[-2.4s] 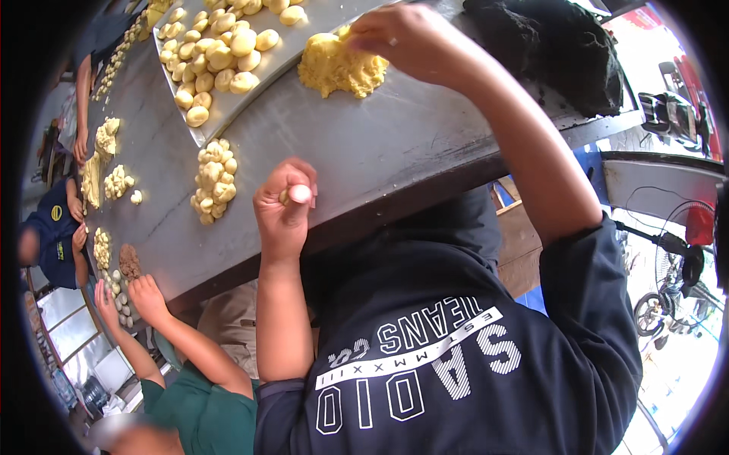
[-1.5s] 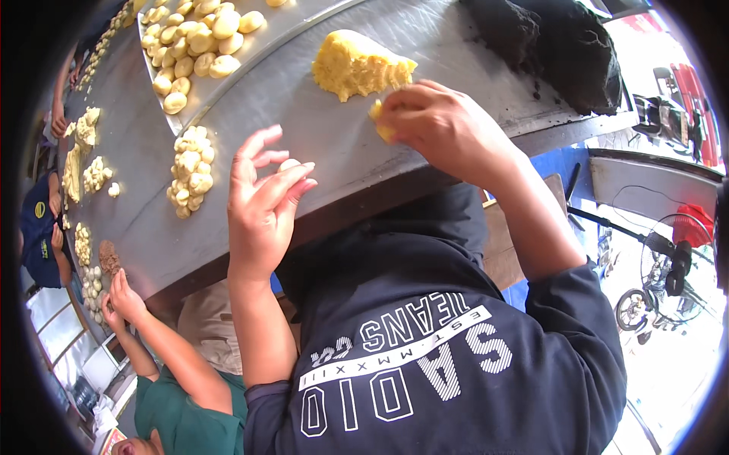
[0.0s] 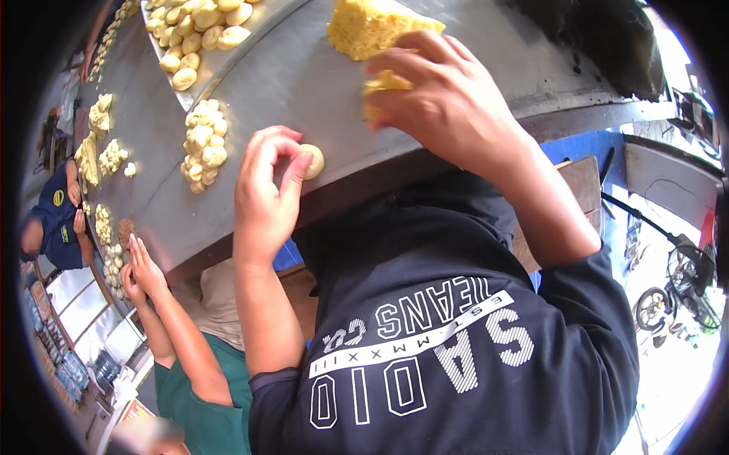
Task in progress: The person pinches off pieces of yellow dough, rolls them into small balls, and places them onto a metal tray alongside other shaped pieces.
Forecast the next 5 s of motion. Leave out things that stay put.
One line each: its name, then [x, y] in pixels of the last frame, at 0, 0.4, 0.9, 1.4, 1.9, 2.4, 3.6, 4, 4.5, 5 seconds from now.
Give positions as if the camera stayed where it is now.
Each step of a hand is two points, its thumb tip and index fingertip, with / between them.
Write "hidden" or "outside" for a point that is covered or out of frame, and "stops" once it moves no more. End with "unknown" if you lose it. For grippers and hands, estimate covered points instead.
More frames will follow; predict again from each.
pale dough ball: [309, 162] [310, 160] [244, 93] hidden hidden hidden hidden hidden hidden hidden
pale dough ball: hidden hidden hidden [177, 154] [289, 164] hidden [304, 138] [307, 151] [327, 175] [309, 156]
small lump of yellow filling: [385, 93] [384, 76] [394, 104] [420, 95] [392, 94] [409, 87] [344, 134] [318, 151] hidden hidden
left hand: [309, 154]/[296, 156] [305, 112]/[296, 121] [243, 134]/[210, 112] [171, 158]/[164, 146] [292, 170]/[281, 159] [372, 100]/[344, 102] [282, 137]/[273, 110] [343, 143]/[316, 142] [385, 183]/[341, 156] [263, 140]/[331, 136]
right hand: [394, 114]/[384, 107] [411, 99]/[386, 83] [409, 116]/[394, 102] [417, 128]/[415, 97] [402, 120]/[398, 99] [407, 117]/[398, 99] [362, 148]/[361, 140] [350, 167]/[338, 153] [335, 166]/[316, 131] [413, 112]/[398, 101]

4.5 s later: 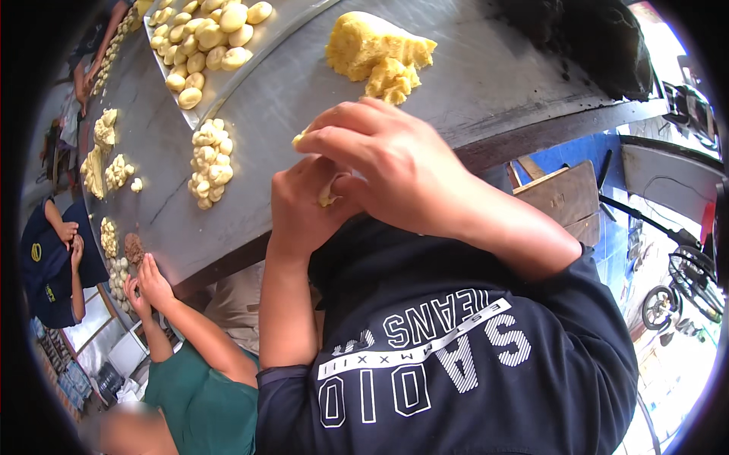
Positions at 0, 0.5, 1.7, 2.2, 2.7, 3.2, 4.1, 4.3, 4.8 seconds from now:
pale dough ball: [328, 193] [311, 176] [332, 198] [326, 190] [302, 192] [299, 185] [321, 175] stops
left hand: [384, 199]/[340, 174] [268, 162]/[331, 155] [374, 202]/[354, 176] [364, 175]/[334, 169] [347, 178]/[327, 183] [283, 162]/[303, 181] [327, 181]/[309, 138] [330, 170]/[309, 132] [311, 169]/[304, 168]
right hand: [336, 184]/[317, 152] [407, 130]/[393, 120] [346, 192]/[310, 153] [341, 181]/[353, 160] [393, 118]/[388, 112] [363, 103]/[363, 80] [402, 137]/[376, 121] [403, 126]/[388, 104] [404, 123]/[391, 110]

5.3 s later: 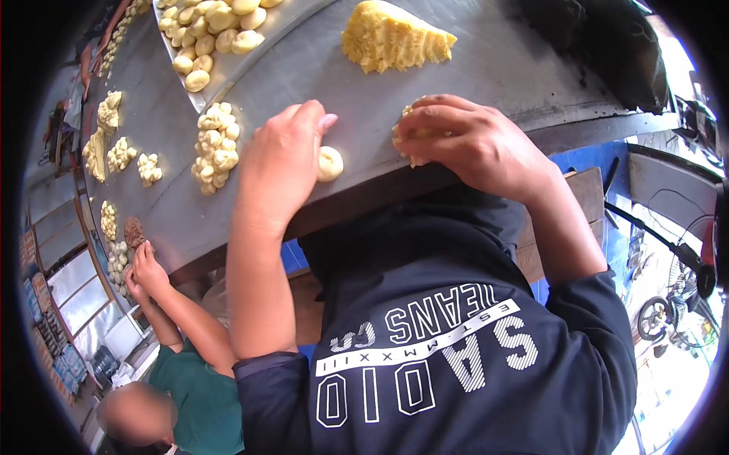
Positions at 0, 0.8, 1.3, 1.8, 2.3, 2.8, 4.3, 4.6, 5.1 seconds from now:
pale dough ball: hidden [210, 139] [293, 149] [305, 159] [313, 163] [322, 168] [348, 181] [329, 159] [313, 153]
small lump of yellow filling: [415, 135] [415, 117] [415, 107] [424, 98] [423, 95] hidden hidden hidden hidden
left hand: [328, 123]/[315, 130] [227, 126]/[200, 135] [286, 152]/[281, 141] [316, 169]/[301, 142] [375, 76]/[341, 88] [351, 69]/[345, 77] [399, 201]/[362, 156] [319, 137]/[339, 154] [355, 168]/[335, 152]
right hand: [432, 161]/[414, 147] [420, 113]/[398, 102] [421, 128]/[421, 108] [407, 118]/[403, 102] [421, 124]/[414, 109] [407, 104]/[409, 101] [349, 175]/[335, 140] [442, 107]/[426, 94] [413, 121]/[405, 103]

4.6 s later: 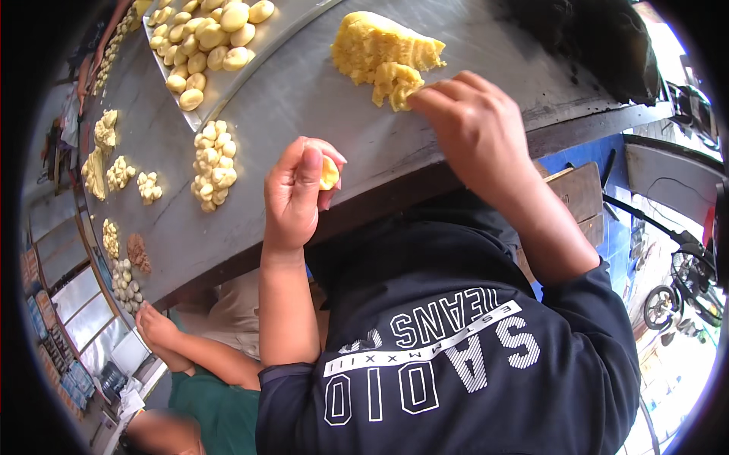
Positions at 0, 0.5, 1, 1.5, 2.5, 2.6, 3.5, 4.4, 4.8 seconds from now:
pale dough ball: [326, 173] [310, 169] [338, 186] [333, 177] [323, 162] [326, 160] [317, 183] [314, 185] hidden
left hand: [315, 153]/[335, 167] [352, 182]/[331, 165] [388, 196]/[354, 172] [377, 189]/[343, 181] [320, 157]/[302, 114] [323, 161]/[310, 112] [332, 197]/[302, 154] [314, 190]/[294, 178] [226, 143]/[202, 148]
right hand: [435, 114]/[419, 103] [407, 130]/[398, 113] [361, 189]/[354, 156] [381, 117]/[372, 100] [436, 95]/[408, 74] [427, 94]/[404, 78] [409, 135]/[392, 123] [411, 120]/[398, 98] [414, 129]/[411, 108]

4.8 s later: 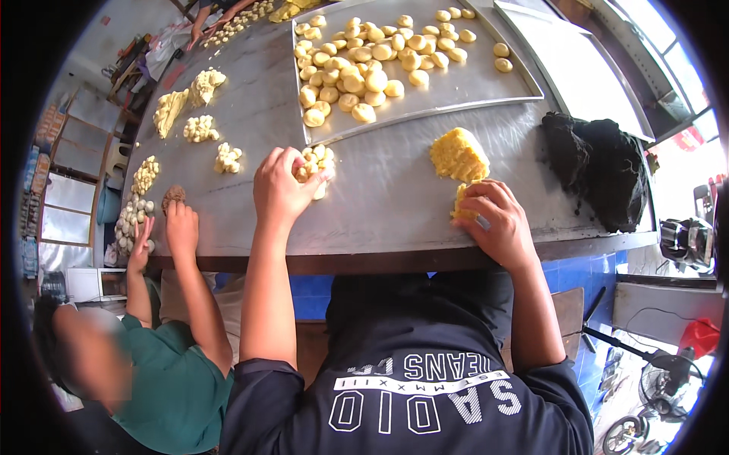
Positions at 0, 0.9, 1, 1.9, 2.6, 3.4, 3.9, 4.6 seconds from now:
pale dough ball: hidden hidden [359, 204] hidden hidden hidden [368, 222] [371, 223]
small lump of yellow filling: [465, 204] hidden hidden [449, 194] [452, 194] [468, 207] [475, 220] [436, 222]
left hand: [318, 168]/[299, 160] [363, 199]/[360, 187] [365, 206]/[360, 196] [378, 231]/[375, 206] [369, 219]/[369, 211] [433, 168]/[419, 180] [354, 204]/[351, 190] [370, 220]/[360, 199]
right hand: [460, 222]/[465, 206] [438, 185]/[434, 179] [432, 192]/[430, 189] [453, 216]/[455, 193] [449, 217]/[460, 201] [467, 220]/[472, 208] [465, 227]/[472, 209] [443, 236]/[441, 218]

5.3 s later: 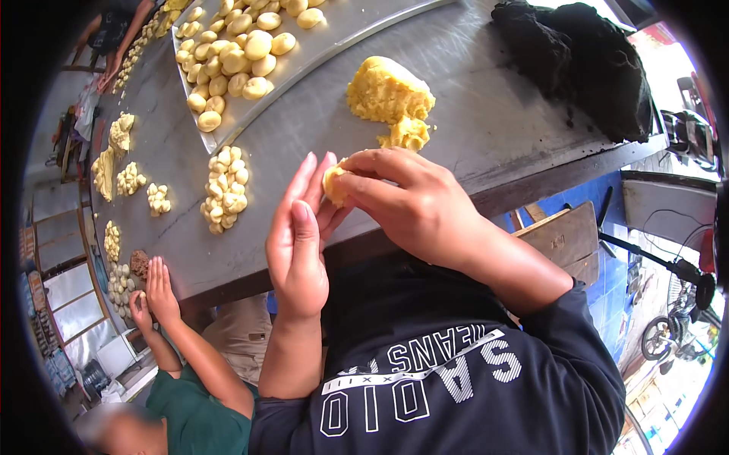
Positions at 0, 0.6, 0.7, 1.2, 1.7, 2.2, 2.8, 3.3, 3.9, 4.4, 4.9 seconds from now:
pale dough ball: [335, 185] [331, 221] [334, 216] [350, 241] [332, 212] [332, 214] [338, 229] [350, 233] hidden hidden hidden
small lump of yellow filling: [339, 185] [335, 221] hidden hidden hidden hidden hidden hidden hidden hidden hidden
left hand: [292, 198]/[311, 157] [359, 215]/[340, 207] [371, 214]/[343, 195] [396, 255]/[363, 215] [317, 200]/[342, 203] [332, 204]/[347, 209] [386, 248]/[349, 216] [392, 238]/[355, 229] [338, 200]/[341, 225] [297, 191]/[318, 200] [334, 195]/[325, 186]
right hand: [355, 203]/[338, 184] [365, 249]/[350, 232] [362, 257]/[352, 242] [355, 221]/[334, 195] [409, 193]/[396, 177] [398, 178]/[388, 164] [371, 228]/[363, 221] [368, 209]/[360, 172] [399, 180]/[388, 162] [364, 161]/[367, 157] [382, 170]/[364, 154]

